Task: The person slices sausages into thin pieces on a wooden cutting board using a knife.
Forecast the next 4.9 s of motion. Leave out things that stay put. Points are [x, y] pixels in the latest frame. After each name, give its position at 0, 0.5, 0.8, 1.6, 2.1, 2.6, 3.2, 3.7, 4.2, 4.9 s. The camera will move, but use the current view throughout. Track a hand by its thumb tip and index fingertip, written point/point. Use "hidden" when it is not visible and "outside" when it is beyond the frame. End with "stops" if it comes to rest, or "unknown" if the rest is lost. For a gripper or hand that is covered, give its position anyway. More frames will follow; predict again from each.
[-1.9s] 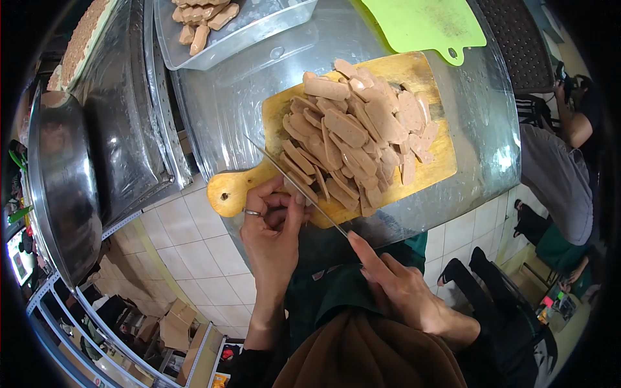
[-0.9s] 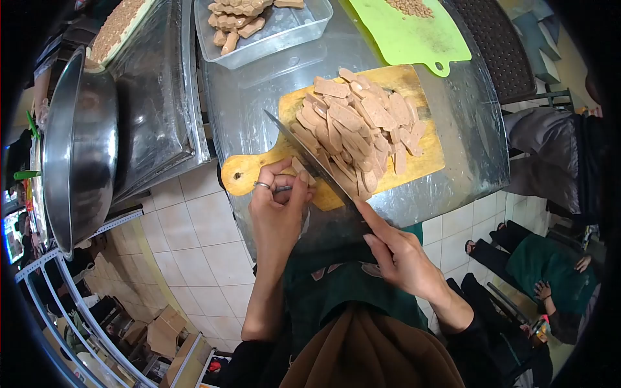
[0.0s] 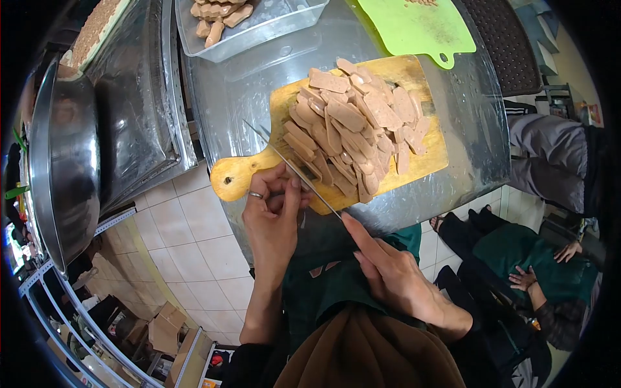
large kitchen knife with black handle: [307, 181] [289, 165] [304, 174] [380, 171] [425, 160] [450, 153] [463, 159] [484, 132] [453, 132] [453, 148]
short pinkish sausage piece: [214, 34] [214, 34] [214, 34] [214, 34] [214, 34] [216, 34] [218, 35] [212, 40] [267, 126] [360, 59]
left hand: [295, 178]/[287, 166] [295, 178]/[288, 169] [298, 180]/[288, 170] [300, 165]/[290, 157] [251, 146]/[247, 136] [218, 34]/[210, 26] [221, 35]/[211, 29] [215, 39]/[215, 36] [268, 129]/[262, 109] [362, 63]/[352, 52]
right hand: [363, 261]/[351, 215] [345, 242]/[331, 198] [349, 246]/[342, 204] [415, 223]/[401, 176] [445, 224]/[442, 179] [463, 213]/[464, 170] [462, 222]/[471, 180] [477, 179]/[473, 160] [459, 188]/[457, 166] [456, 200]/[453, 181]

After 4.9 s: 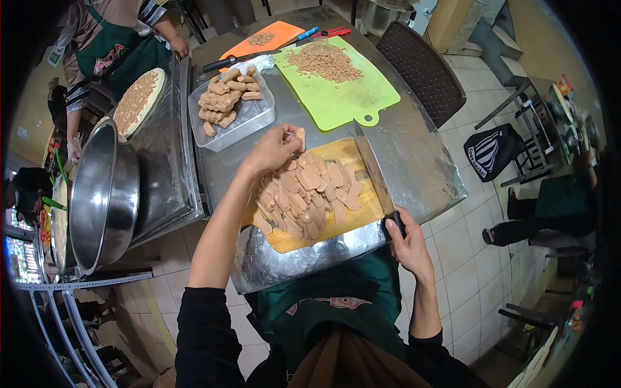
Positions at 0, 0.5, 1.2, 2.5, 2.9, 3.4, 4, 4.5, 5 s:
large kitchen knife with black handle: [377, 182] [383, 183] [257, 235] [280, 221] [287, 232] [284, 229] [291, 233] [293, 245] [307, 232]
short pinkish sausage piece: [300, 140] [287, 138] [223, 194] [243, 212] [263, 223] [264, 220] [273, 230] stops
left hand: [299, 142]/[296, 136] [286, 138]/[283, 132] [222, 197]/[215, 188] [242, 214]/[236, 202] [264, 224]/[255, 213] [261, 219]/[253, 214] [271, 228]/[263, 225] [268, 229]/[262, 225] [252, 215]/[245, 205]
right hand: [390, 221]/[389, 209] [392, 222]/[390, 209] [276, 279]/[272, 246] [304, 262]/[299, 231] [315, 276]/[310, 243] [315, 275]/[307, 243] [327, 281]/[317, 249] [337, 298]/[322, 260] [344, 287]/[332, 249]

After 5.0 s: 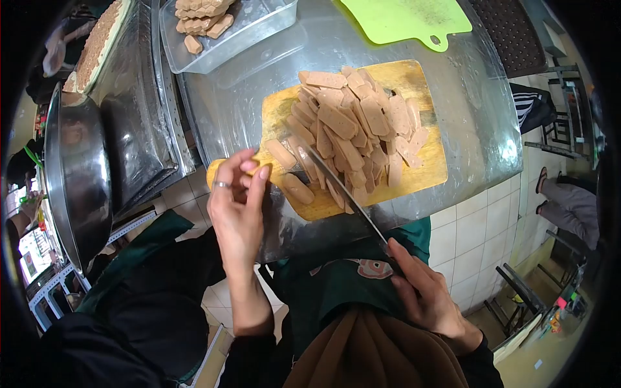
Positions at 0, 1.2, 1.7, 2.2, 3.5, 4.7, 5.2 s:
large kitchen knife with black handle: [351, 201] [340, 217] [334, 216] [332, 222] [317, 205] [320, 213] [300, 196]
left hand: [265, 170]/[253, 154] [271, 168]/[259, 155] [292, 192]/[280, 182] [288, 194]/[278, 183] stops
right hand: [395, 281]/[391, 237] [389, 284]/[381, 245] [387, 283]/[378, 244] [392, 291]/[378, 250] [375, 273]/[356, 227] [374, 280]/[362, 242] [359, 263]/[344, 223]

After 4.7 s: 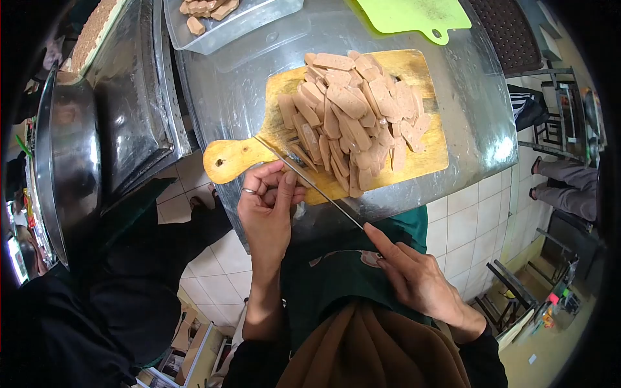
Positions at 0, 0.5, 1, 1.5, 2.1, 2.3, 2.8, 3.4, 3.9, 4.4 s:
large kitchen knife with black handle: [325, 196] [303, 179] [292, 168] [309, 166] [386, 141] [405, 147] [445, 144] [446, 131] [453, 128] [449, 145]
short pinkish sausage piece: [296, 176] [296, 177] [297, 176] [298, 175] [300, 162] [302, 162] [279, 132] [275, 118] stops
left hand: [290, 175]/[282, 165] [290, 175]/[283, 168] [291, 174]/[284, 169] [292, 172]/[284, 164] [310, 182]/[288, 135] [312, 182]/[292, 144] [291, 144]/[274, 119] [244, 79]/[239, 63] [204, 9]/[200, 11] [200, 16]/[191, 15]
right hand: [381, 266]/[370, 224] [364, 249]/[351, 205] [351, 236]/[336, 192] [358, 226]/[343, 188] [429, 219]/[419, 169] [437, 222]/[432, 174] [457, 214]/[461, 170] [460, 205]/[464, 161] [463, 201]/[467, 159] [460, 222]/[466, 176]

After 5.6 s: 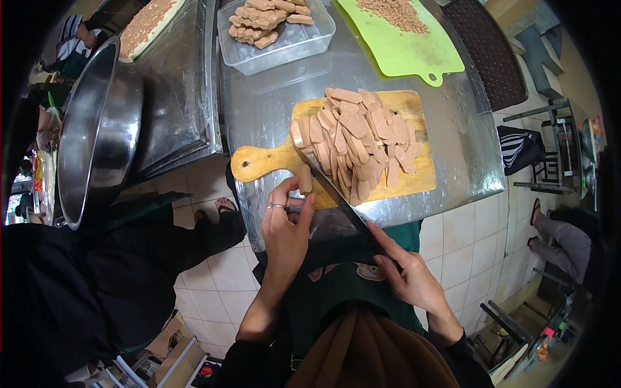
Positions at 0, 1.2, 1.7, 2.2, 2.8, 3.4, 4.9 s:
large kitchen knife with black handle: [340, 199] [341, 204] [339, 210] [326, 199] [315, 184] [325, 186] [303, 173]
left hand: [310, 196]/[298, 182] [307, 180]/[299, 173] stops
right hand: [379, 263]/[372, 224] [391, 268]/[380, 228] [396, 279]/[376, 226] [384, 264]/[365, 217] [366, 243]/[352, 202] [376, 250]/[366, 209] [350, 233]/[340, 194]

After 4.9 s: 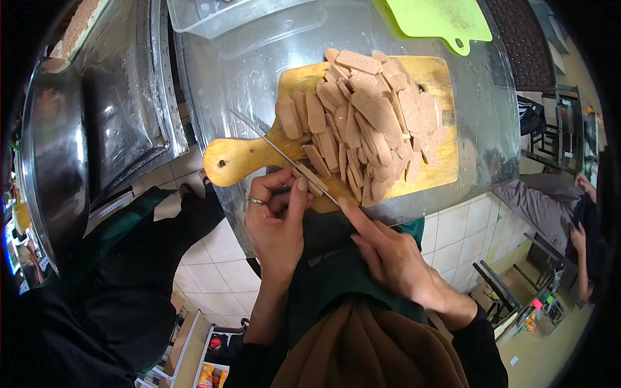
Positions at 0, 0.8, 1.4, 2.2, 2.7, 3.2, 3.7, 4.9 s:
large kitchen knife with black handle: [299, 169] [360, 167] [389, 170] [465, 154] [445, 146] [359, 195] [321, 195] [341, 210]
short pinkish sausage piece: [308, 181] [303, 178] [310, 154] [293, 170] [293, 170] [293, 170] hidden hidden
short pinkish sausage piece: hidden outside outside outside outside [157, 10] [238, 192] [295, 172]
left hand: [302, 182]/[292, 172] [304, 177]/[293, 164] [306, 157]/[293, 144] outside outside [131, 6]/outside [233, 196]/[223, 166] [291, 173]/[278, 161]
right hand: [361, 241]/[349, 199] [404, 225]/[385, 177] [418, 234]/[423, 204] [461, 226]/[483, 191] [451, 223]/[473, 192] [385, 280]/[393, 237] [338, 259]/[340, 208] [390, 285]/[388, 248]

